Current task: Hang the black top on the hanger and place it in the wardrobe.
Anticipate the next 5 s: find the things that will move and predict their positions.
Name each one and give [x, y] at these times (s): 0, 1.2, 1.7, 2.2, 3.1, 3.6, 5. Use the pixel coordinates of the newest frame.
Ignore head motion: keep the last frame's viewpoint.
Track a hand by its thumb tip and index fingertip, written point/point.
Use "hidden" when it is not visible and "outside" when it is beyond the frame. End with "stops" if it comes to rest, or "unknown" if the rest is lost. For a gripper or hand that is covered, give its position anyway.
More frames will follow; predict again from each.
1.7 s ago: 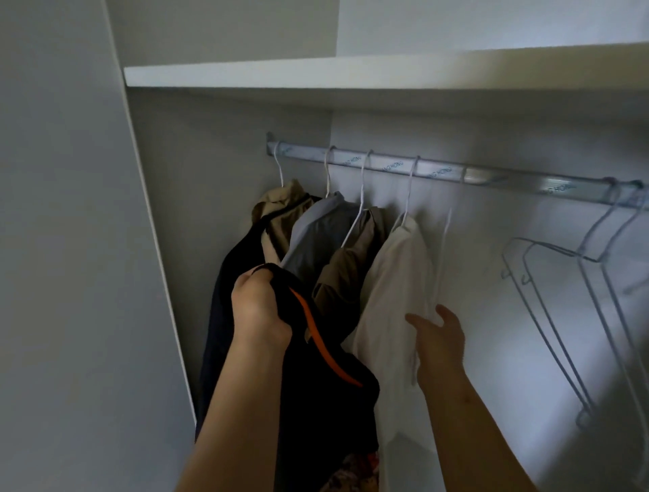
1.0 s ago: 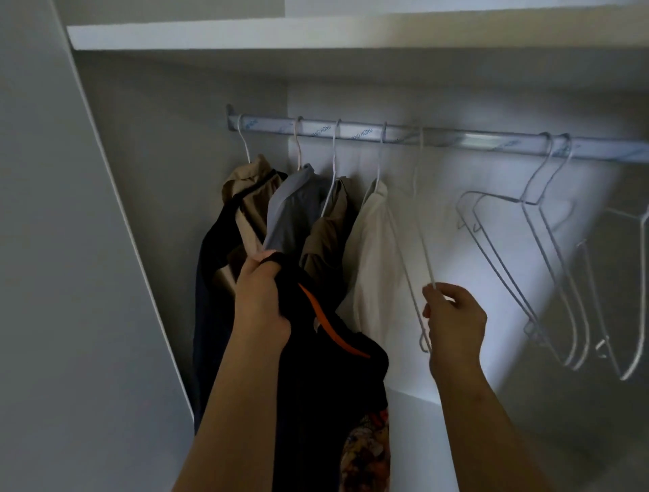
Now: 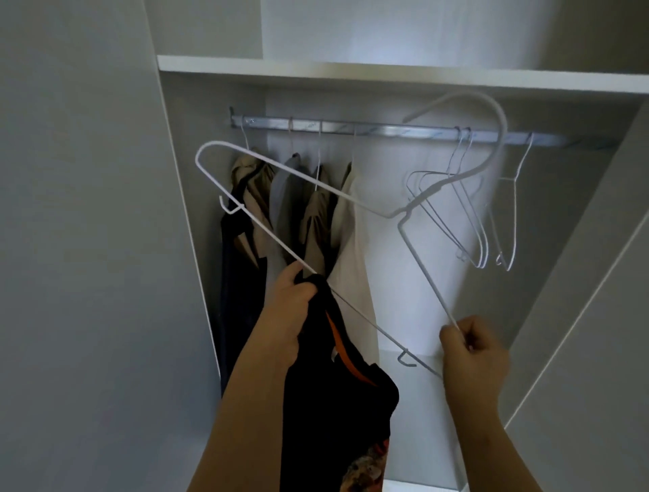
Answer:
black top with colorful patterned sleeve: [333, 406] hidden [303, 459] [310, 452] [346, 434] [318, 417] [357, 402]
white wire hanger: [370, 254] [417, 361] [431, 390] [424, 386] [456, 353] [447, 352] [413, 292]
right hand: [444, 326]/[453, 347] [447, 331]/[464, 372] [451, 354]/[477, 379] [433, 347]/[460, 370] [458, 290]/[479, 336] [455, 296]/[479, 332] [374, 347]/[386, 358]

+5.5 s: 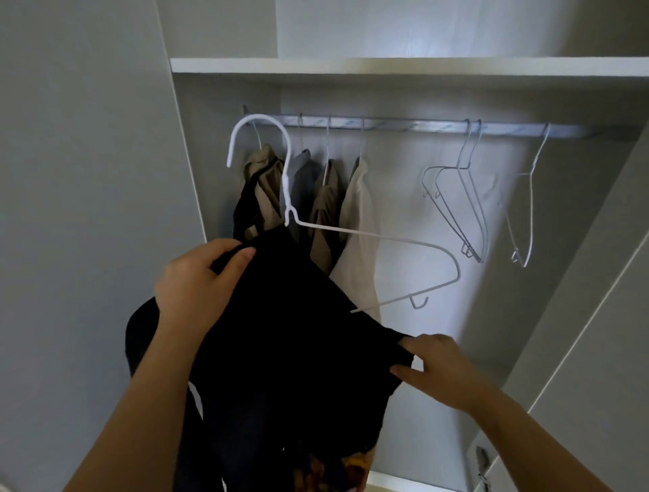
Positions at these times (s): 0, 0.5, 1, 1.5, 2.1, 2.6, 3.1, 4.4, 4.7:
black top with colorful patterned sleeve: [284, 365] [273, 367] [281, 389] [316, 394] [325, 414] [324, 411] [371, 440] [442, 397] [416, 355]
white wire hanger: [314, 249] [276, 253] [301, 278] [359, 288] [362, 306] [347, 284] [404, 339] [462, 337] [439, 316]
white shirt: [357, 249] [357, 249] [357, 249] [357, 249] [357, 249] [357, 249] [357, 249] [357, 249] [382, 219]
left hand: [246, 244]/[246, 242] [202, 261]/[205, 272] [244, 285]/[232, 303] [305, 299]/[301, 301] [333, 308]/[313, 323] [307, 283]/[294, 304] [361, 335]/[359, 330] [401, 299]/[411, 287] [354, 298]/[356, 297]
right hand: [388, 363]/[387, 355] [427, 345]/[420, 321] [416, 314]/[398, 302] [357, 291]/[389, 314] [363, 306]/[391, 330] [376, 304]/[391, 310] [412, 347]/[447, 366] [468, 353]/[467, 363] [443, 328]/[441, 333]

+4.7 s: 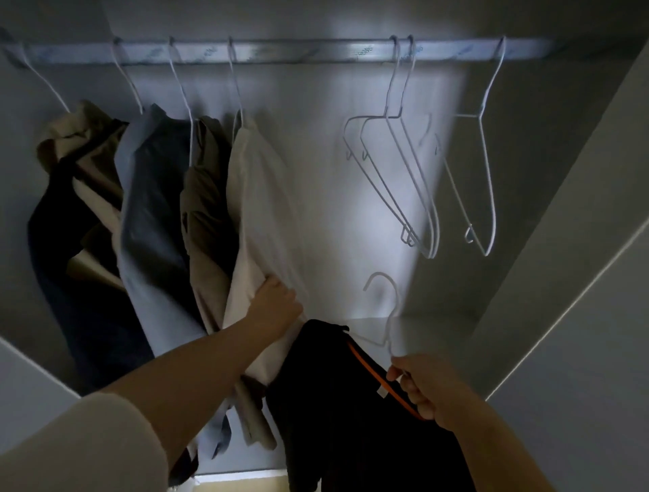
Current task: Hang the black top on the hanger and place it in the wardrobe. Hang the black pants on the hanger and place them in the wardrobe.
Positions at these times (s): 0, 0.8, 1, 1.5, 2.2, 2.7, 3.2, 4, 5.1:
black top with colorful patterned sleeve: [360, 421] [286, 309] [286, 276] [302, 199] [275, 211] [268, 235] [267, 302] [290, 420] hidden
white wire hanger: [385, 345] [344, 244] [338, 204] [328, 85] [298, 110] [303, 136] [303, 136] hidden hidden
white shirt: [262, 254] [244, 251] [238, 249] [233, 244] [239, 256] [224, 271] [219, 341] [211, 445] hidden
left hand: [272, 325]/[274, 323] [236, 322]/[246, 322] [243, 308]/[255, 313] [276, 189]/[283, 188] [254, 153]/[254, 129] [246, 195]/[239, 152] [239, 283]/[231, 240] outside unknown
right hand: [393, 363]/[391, 381] [343, 266]/[333, 267] [335, 227]/[327, 228] [328, 103]/[316, 100] [293, 133]/[293, 144] [294, 204]/[311, 171] [290, 289]/[307, 267] outside unknown

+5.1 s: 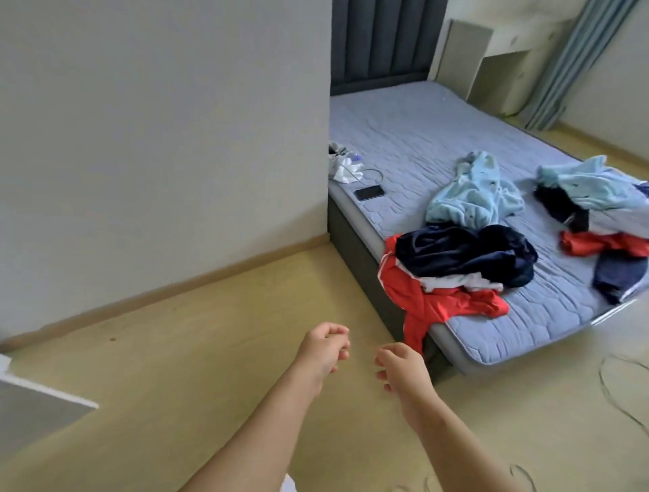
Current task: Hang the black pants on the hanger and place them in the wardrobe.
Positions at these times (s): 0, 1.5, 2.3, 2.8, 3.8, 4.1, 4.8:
dark navy velvet garment: [467, 254] [467, 254] [480, 249] [496, 232] [511, 210] [507, 214] [512, 228]
left hand: [342, 336]/[350, 332] [504, 224]/[508, 225] [514, 229]/[510, 232] [495, 185]/[509, 182] [489, 162]/[492, 162] [486, 149]/[504, 132] [518, 137]/[520, 143]
right hand: [378, 354]/[371, 352] [551, 245]/[552, 245] [562, 252]/[562, 250] [538, 228]/[539, 209] [561, 153]/[566, 145] [549, 182]/[528, 163] [550, 173]/[545, 160]

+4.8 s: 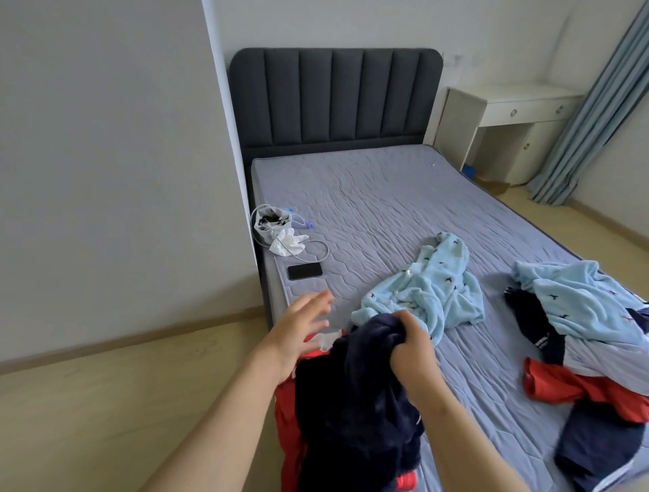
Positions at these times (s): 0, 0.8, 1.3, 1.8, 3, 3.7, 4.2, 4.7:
dark navy velvet garment: [360, 406] [337, 422] [304, 325] [258, 201] [204, 286] outside hidden hidden
left hand: [332, 295]/[339, 301] [312, 342]/[328, 337] [288, 194]/[305, 186] outside [92, 148]/[109, 125] outside unknown
right hand: [396, 345]/[380, 329] [367, 385]/[348, 376] [313, 268]/[313, 257] [253, 71]/[250, 68] [98, 131]/[90, 123] [11, 454]/[18, 452] outside unknown

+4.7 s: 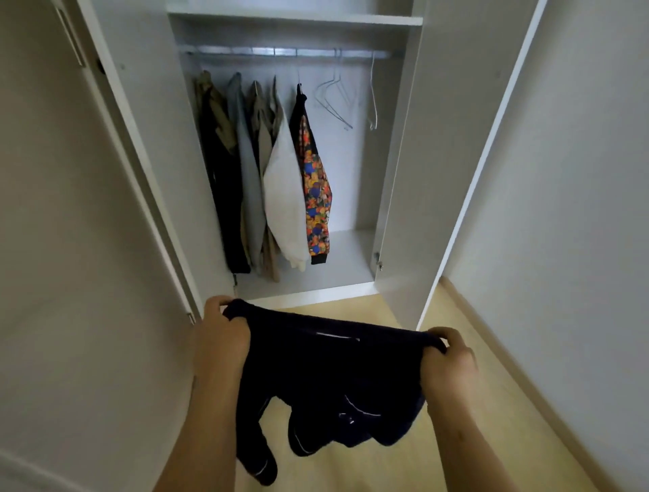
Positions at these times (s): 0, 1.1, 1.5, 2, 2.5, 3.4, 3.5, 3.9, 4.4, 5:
dark navy velvet garment: [330, 375] [327, 180] [306, 147] [319, 127] [326, 124] [323, 126] [323, 126] [322, 128] [314, 130] [317, 160]
white wire hanger: [333, 101] [333, 101] [333, 101] [333, 101] [338, 98] [334, 97] [332, 94] [330, 92] [327, 88] [338, 111]
left hand: [231, 312]/[233, 295] [290, 139]/[289, 128] [277, 105]/[274, 95] [297, 98]/[297, 96] [307, 100]/[304, 96] [303, 101]/[299, 96] [303, 101]/[298, 96] [300, 103]/[296, 99] [292, 104]/[288, 98] [302, 123]/[303, 124]
right hand: [434, 351]/[424, 327] [357, 172]/[358, 168] [333, 142]/[333, 141] [345, 107]/[347, 101] [357, 110]/[354, 100] [350, 99]/[351, 97] [348, 94]/[348, 93] [346, 95]/[345, 93] [339, 91]/[339, 89] [355, 137]/[357, 136]

